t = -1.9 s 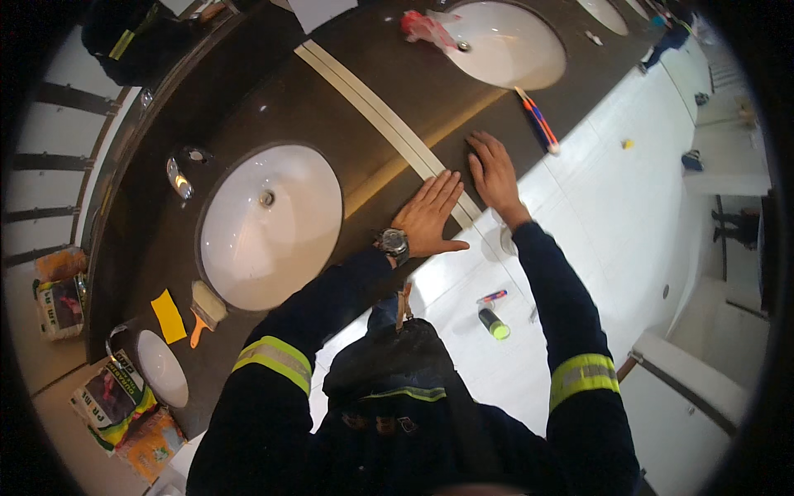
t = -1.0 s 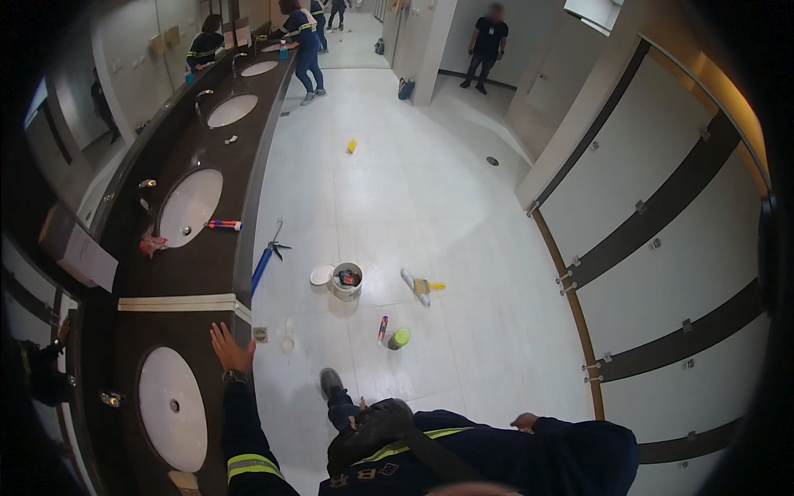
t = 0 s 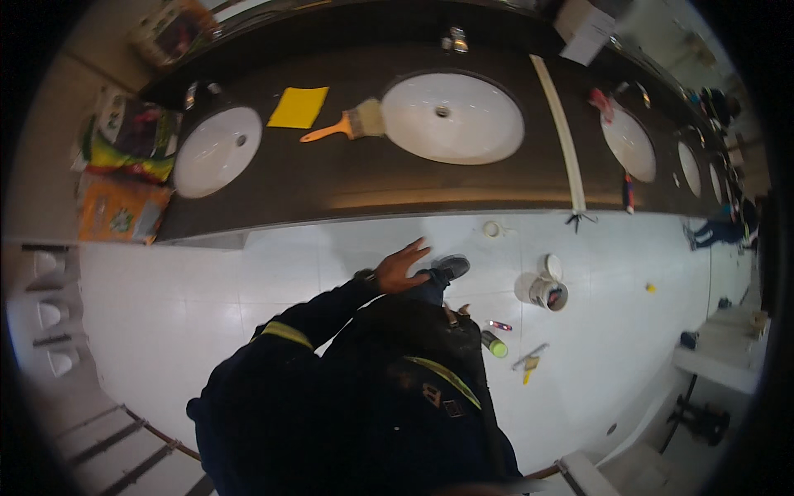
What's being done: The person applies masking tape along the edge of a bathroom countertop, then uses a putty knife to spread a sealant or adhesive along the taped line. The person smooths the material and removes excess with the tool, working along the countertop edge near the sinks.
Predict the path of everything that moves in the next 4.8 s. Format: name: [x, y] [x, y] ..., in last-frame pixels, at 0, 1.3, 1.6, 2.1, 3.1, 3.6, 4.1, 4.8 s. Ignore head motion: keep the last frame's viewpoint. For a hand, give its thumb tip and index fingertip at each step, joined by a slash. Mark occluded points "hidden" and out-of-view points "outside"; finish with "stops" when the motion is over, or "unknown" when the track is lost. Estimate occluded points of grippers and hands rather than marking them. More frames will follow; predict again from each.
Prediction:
blue can with gold lid: hidden hidden [96, 138] [121, 138] [138, 95] [357, 158] [353, 152] [353, 152]
left hand: [425, 279]/[429, 248] [45, 256]/[33, 253] [52, 225]/[31, 232] [59, 245]/[44, 259] [47, 210]/[40, 199] [125, 115]/[132, 114] [218, 172]/[226, 172] [265, 170]/[272, 170]
right hand: [454, 404]/[456, 400] [148, 141]/[143, 131] [94, 121]/[93, 120] [124, 132]/[125, 123] [134, 115]/[157, 48] [343, 158]/[375, 126] [331, 218]/[362, 212] [340, 313]/[353, 319]

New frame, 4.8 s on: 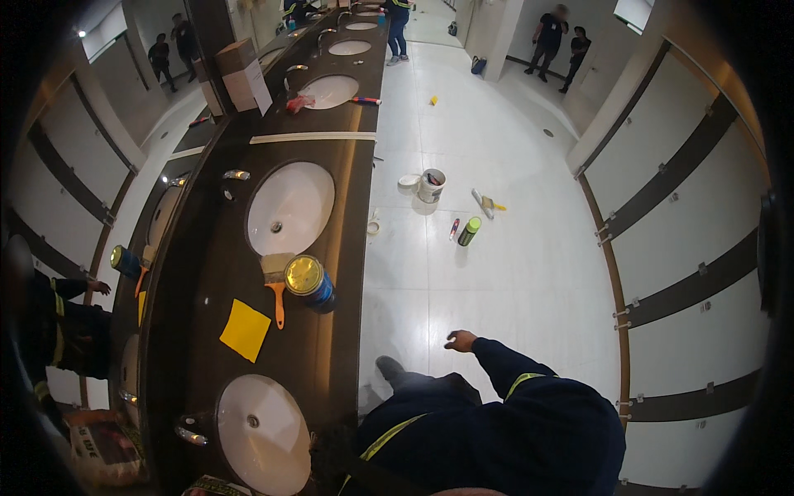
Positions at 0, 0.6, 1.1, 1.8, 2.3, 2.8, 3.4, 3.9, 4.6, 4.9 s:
small white and blue tube: hidden hidden hidden [273, 375] [322, 318] stops
white sack with green, yellow and red print: [217, 487] [217, 487] [217, 487] [217, 487] [217, 487] [217, 487] [217, 487] outside outside outside
left hand: [296, 397]/[296, 393] [296, 390]/[295, 388] [216, 484]/[213, 483] [242, 393]/[233, 381] [301, 344]/[291, 337] outside outside outside outside outside
right hand: [442, 348]/[447, 339] [456, 343]/[461, 335] [436, 345]/[439, 336] [419, 325]/[423, 318] [447, 331]/[451, 325] [356, 381]/[352, 375] outside outside [205, 490]/[205, 488] outside

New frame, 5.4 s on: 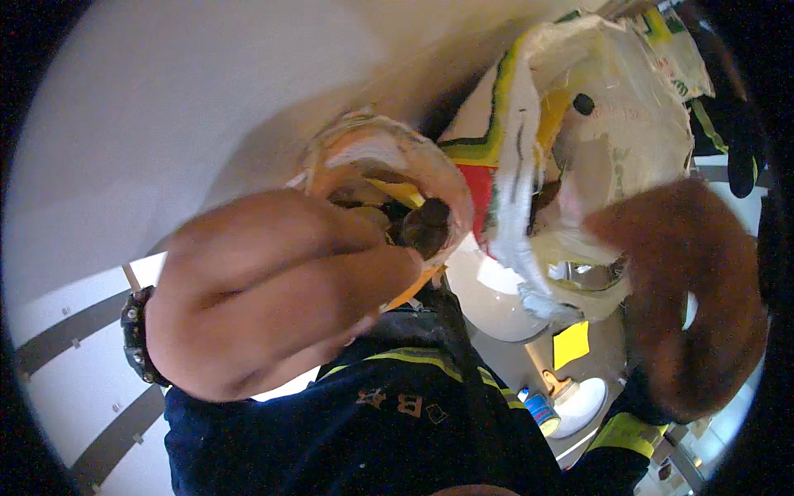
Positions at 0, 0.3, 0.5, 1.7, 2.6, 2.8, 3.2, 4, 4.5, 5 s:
worn off-white scraper pouch: hidden hidden hidden hidden [542, 493] outside outside outside outside outside
white sack with green, yellow and red print: [577, 161] [577, 161] [577, 161] [456, 127] [532, 169] stops
orange jasmine rice sack: [387, 205] [376, 239] [363, 261] [334, 249] [421, 373] stops
left hand: [362, 326]/[363, 248] [302, 367]/[304, 348] [284, 361]/[280, 351] [345, 318]/[375, 276] outside/[525, 413] outside/[499, 479] outside outside outside outside
right hand: [627, 257]/[605, 217] [427, 355]/[406, 328] [421, 398]/[408, 371] [471, 109]/[466, 91] [530, 493]/[547, 481] outside outside outside outside outside

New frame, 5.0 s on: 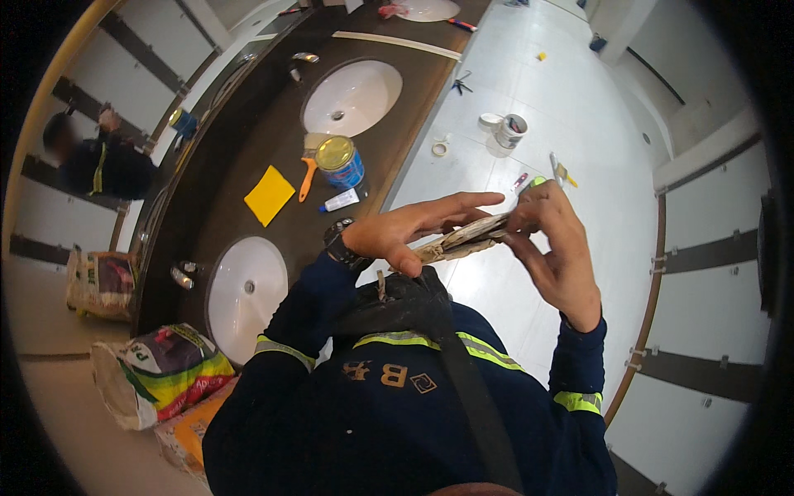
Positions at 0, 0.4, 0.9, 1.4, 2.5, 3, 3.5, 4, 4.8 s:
worn off-white scraper pouch: [457, 241] [438, 236] [444, 242] [451, 243] [328, 259] [326, 247] stops
narrow metal scraper blade: hidden [572, 156] [558, 182] [542, 207] [442, 154] [449, 122] [426, 152] [349, 207] [323, 210]
wide metal scraper blade: hidden hidden [486, 215] [499, 216] [413, 102] [435, 57] [472, 138] [384, 149] [352, 139]
left hand: [418, 277]/[494, 195] [376, 234]/[477, 203] [405, 257]/[474, 213] [409, 245]/[483, 221] [320, 256]/[316, 257] [402, 163]/[401, 129] [409, 157]/[402, 169] [317, 219]/[332, 232] [312, 196]/[310, 204]
right hand: [506, 237]/[515, 220] [598, 130]/[583, 107] [494, 225]/[507, 211] [517, 221]/[531, 209] [440, 116]/[429, 116] [447, 75]/[440, 74] [489, 147]/[481, 148] [402, 147]/[401, 147] [325, 217]/[324, 224]

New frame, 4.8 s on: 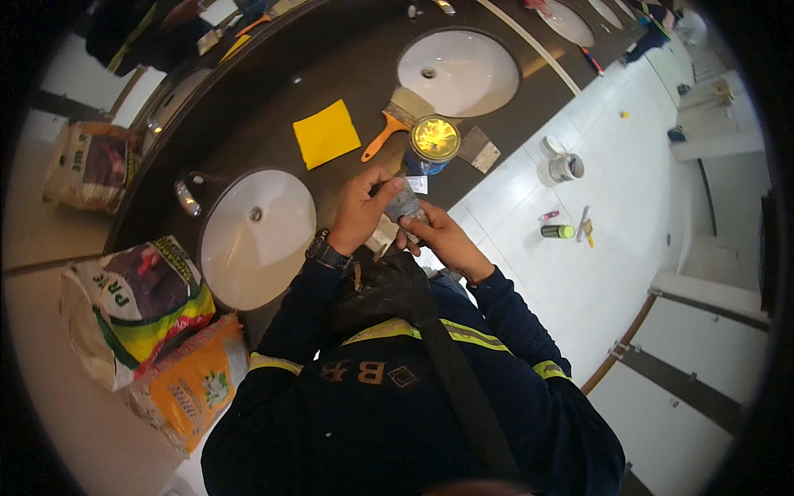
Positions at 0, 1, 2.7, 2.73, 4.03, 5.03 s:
narrow metal scraper blade: [404, 207] [372, 270] [343, 271] [342, 271] stops
wide metal scraper blade: [478, 149] [476, 148] [340, 311] [339, 309] [334, 307] [325, 299]
left hand: [400, 185]/[392, 191] [363, 267]/[361, 255] [349, 280]/[355, 277] stops
right hand: [404, 218]/[397, 221] [474, 164]/[497, 140] [355, 294]/[360, 287] [355, 293]/[361, 286] [338, 286]/[341, 277] [338, 279]/[340, 271]

